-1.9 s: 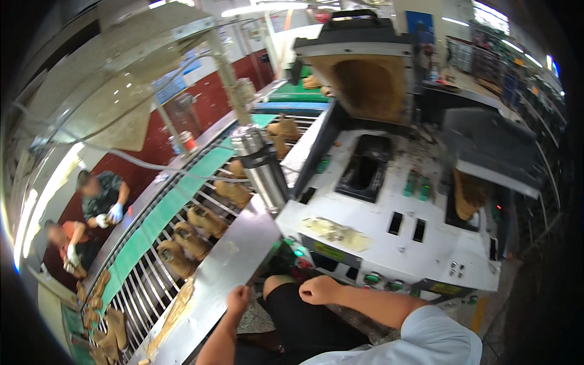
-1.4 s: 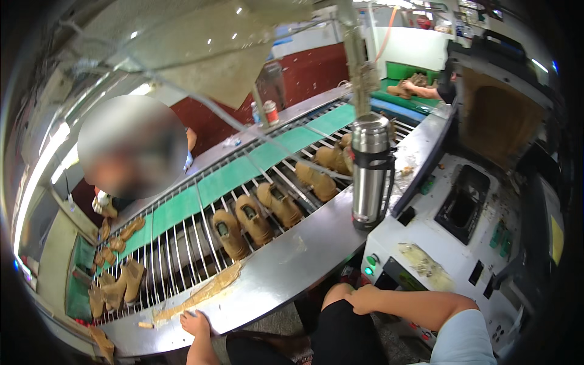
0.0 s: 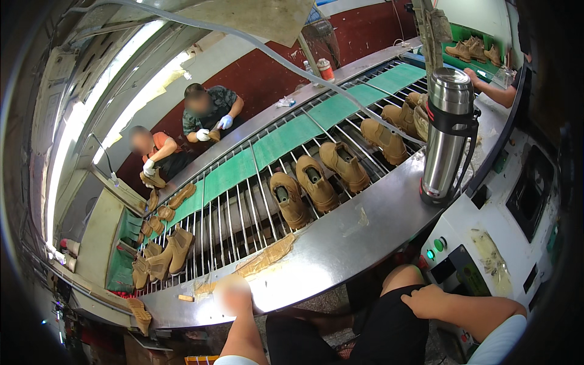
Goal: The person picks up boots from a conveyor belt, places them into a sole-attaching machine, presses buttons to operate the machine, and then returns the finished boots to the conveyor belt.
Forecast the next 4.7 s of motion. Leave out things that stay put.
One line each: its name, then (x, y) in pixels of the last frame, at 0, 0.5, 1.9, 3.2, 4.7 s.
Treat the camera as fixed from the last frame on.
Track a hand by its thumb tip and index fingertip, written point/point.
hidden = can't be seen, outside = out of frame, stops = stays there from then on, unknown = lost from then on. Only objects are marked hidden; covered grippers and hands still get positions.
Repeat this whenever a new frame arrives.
right hand: (414, 306)/(408, 299) (414, 306)/(408, 299) (416, 309)/(407, 299) (412, 313)/(408, 301) (525, 293)/(532, 283)

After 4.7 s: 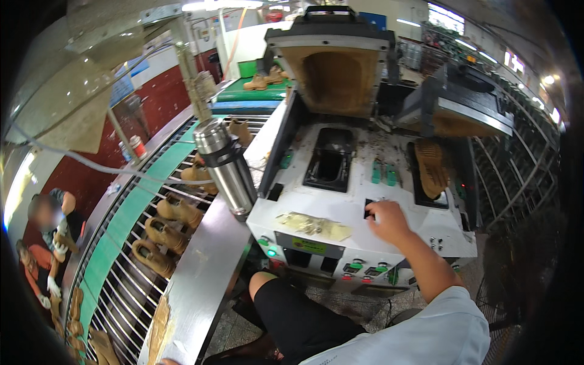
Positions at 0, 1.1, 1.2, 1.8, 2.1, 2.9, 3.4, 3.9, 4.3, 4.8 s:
tan suede boot: (432, 168) (465, 194) (445, 195) (183, 337) (137, 321) (140, 278) stops
left hand: (165, 360)/(164, 363) (201, 342)/(200, 340) (229, 327)/(232, 324) outside/(188, 342) (141, 342)/(141, 330) (152, 282)/(141, 287) (169, 346)/(162, 345) (168, 351)/(165, 353) stops
right hand: (370, 221)/(369, 212) (436, 208)/(462, 196) (419, 216)/(441, 196) (220, 351)/(202, 331) (255, 321)/(244, 315) (312, 303)/(301, 297) (308, 301)/(298, 294) (315, 306)/(308, 299) stops

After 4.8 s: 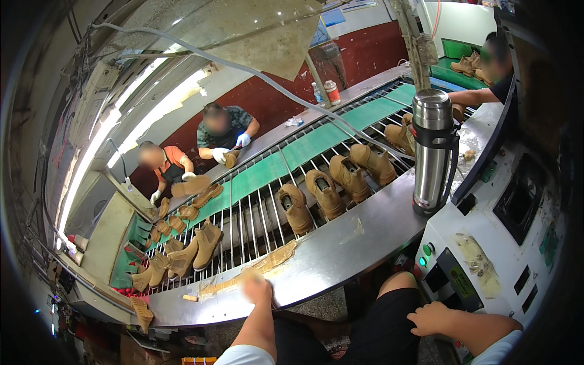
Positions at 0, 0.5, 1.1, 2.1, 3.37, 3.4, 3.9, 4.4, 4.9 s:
tan suede boot: (231, 159) (231, 159) (231, 159) (231, 159) (264, 181) (264, 181) (268, 184) (249, 185) (258, 268)
left hand: (261, 279)/(256, 278) (263, 281)/(258, 281) (265, 279)/(259, 279) (267, 280)/(261, 279) (246, 184)/(247, 191) (246, 183)/(246, 189) (246, 186)/(246, 192) (234, 165)/(235, 170) (230, 282)/(235, 297)
right hand: (413, 332)/(414, 321) (374, 354)/(358, 341) unknown

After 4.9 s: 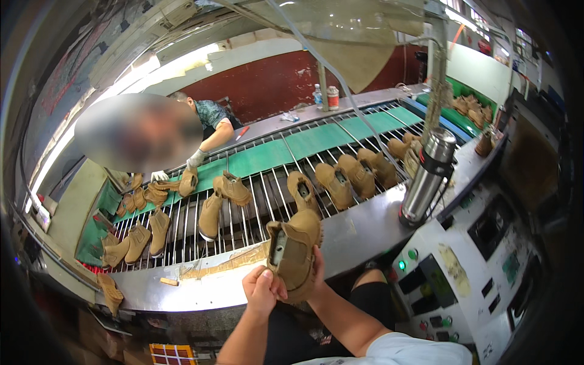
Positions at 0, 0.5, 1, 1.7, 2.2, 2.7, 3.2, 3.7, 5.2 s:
tan suede boot: (294, 253) (405, 304) (462, 316) (518, 313) hidden (532, 288) (531, 292) (531, 292) hidden
tan suede boot: (233, 188) (233, 188) (233, 188) (233, 188) (233, 188) (233, 188) (233, 188) (233, 188) (253, 187)
left hand: (266, 267)/(269, 282) (321, 295)/(326, 298) (393, 312)/(397, 297) (440, 317)/(445, 312) (405, 305)/(406, 307) (401, 299)/(404, 300) (409, 327)/(408, 329) (428, 337)/(426, 340) (258, 180)/(254, 182)
right hand: (319, 248)/(289, 243) (398, 282)/(383, 259) (426, 331)/(462, 273) unknown

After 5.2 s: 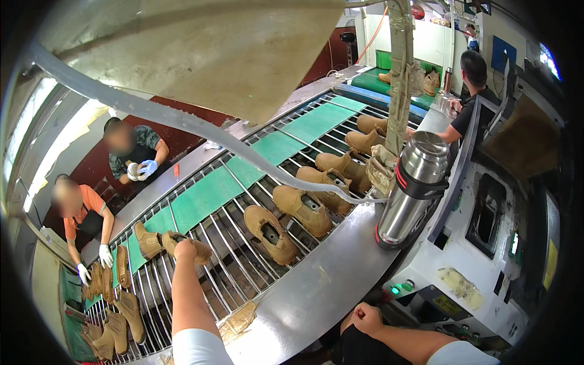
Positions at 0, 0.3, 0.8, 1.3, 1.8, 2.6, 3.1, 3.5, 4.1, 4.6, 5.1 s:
tan suede boot: (189, 248) (192, 273) outside hidden hidden hidden hidden outside outside hidden (520, 219)
left hand: (190, 243)/(187, 245) (189, 265)/(185, 269) outside outside outside outside outside outside/(303, 364) outside/(351, 349) (264, 342)/(267, 339) (258, 345)/(260, 345)
right hand: (353, 314)/(357, 314) (344, 318)/(347, 316) (324, 360)/(301, 363) outside (353, 355)/outside outside/(346, 356) outside/(391, 358) outside outside/(417, 318) (503, 225)/(511, 203) (490, 199)/(507, 191)

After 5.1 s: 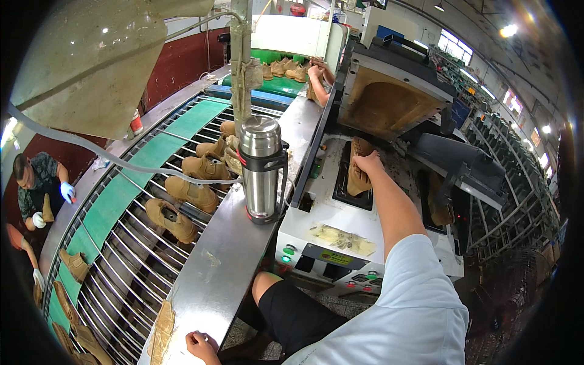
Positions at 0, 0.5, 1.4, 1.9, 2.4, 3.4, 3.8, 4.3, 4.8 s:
tan suede boot: (439, 201) (439, 201) (446, 195) (438, 198) (458, 223) (142, 274) (150, 250) stops
tan suede boot: (360, 167) (380, 177) (471, 188) (471, 188) hidden hidden hidden hidden hidden
left hand: (196, 335)/(197, 334) (194, 334)/(194, 334) (262, 254)/(273, 251) (212, 295)/(217, 295) (230, 309)/(228, 305) (139, 282)/(136, 276) (149, 243)/(146, 250) (196, 301)/(200, 303) (208, 314)/(208, 316)
right hand: (355, 161)/(376, 151) (348, 169)/(365, 161) (425, 205)/(431, 197) (435, 199)/(447, 192) (443, 234)/(455, 230) (253, 301)/(256, 299) (255, 297)/(261, 296) (251, 297)/(256, 297) (353, 277)/(354, 275)

